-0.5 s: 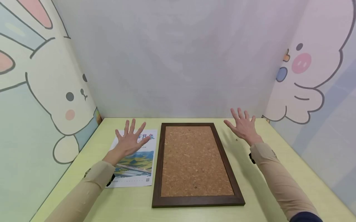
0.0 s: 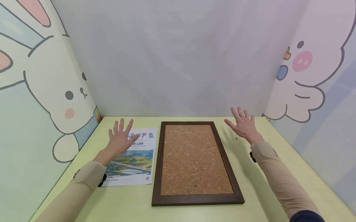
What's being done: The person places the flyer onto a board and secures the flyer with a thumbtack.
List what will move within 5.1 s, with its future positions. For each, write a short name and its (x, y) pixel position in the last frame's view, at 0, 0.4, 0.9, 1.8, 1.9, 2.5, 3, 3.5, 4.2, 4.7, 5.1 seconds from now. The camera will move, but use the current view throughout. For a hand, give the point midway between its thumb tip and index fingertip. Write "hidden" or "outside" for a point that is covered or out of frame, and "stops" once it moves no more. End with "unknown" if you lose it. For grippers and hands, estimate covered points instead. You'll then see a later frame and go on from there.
landscape travel flyer: (132, 155) (132, 155) (132, 155) (133, 155) (133, 154) (139, 137) (157, 140) (177, 147) (188, 156) stops
left hand: (133, 129) (112, 145) (108, 163) (107, 158) (106, 155) (111, 146) (132, 148) (154, 152) (168, 158) (171, 160) (169, 164)
right hand: (231, 115) (233, 118) (236, 131) (237, 138) stops

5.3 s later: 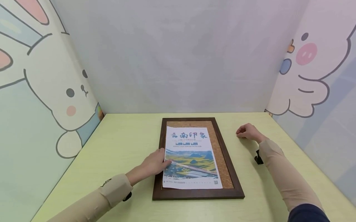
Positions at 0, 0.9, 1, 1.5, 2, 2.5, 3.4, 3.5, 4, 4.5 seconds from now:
small thumbtack: hidden (235, 134) (234, 131) (220, 121) (205, 117) (194, 120) (186, 127) stops
left hand: (167, 161) (176, 167) (177, 170) unknown
right hand: (239, 136) (238, 133) (237, 130) (222, 120) (206, 117) (195, 120) (186, 127) stops

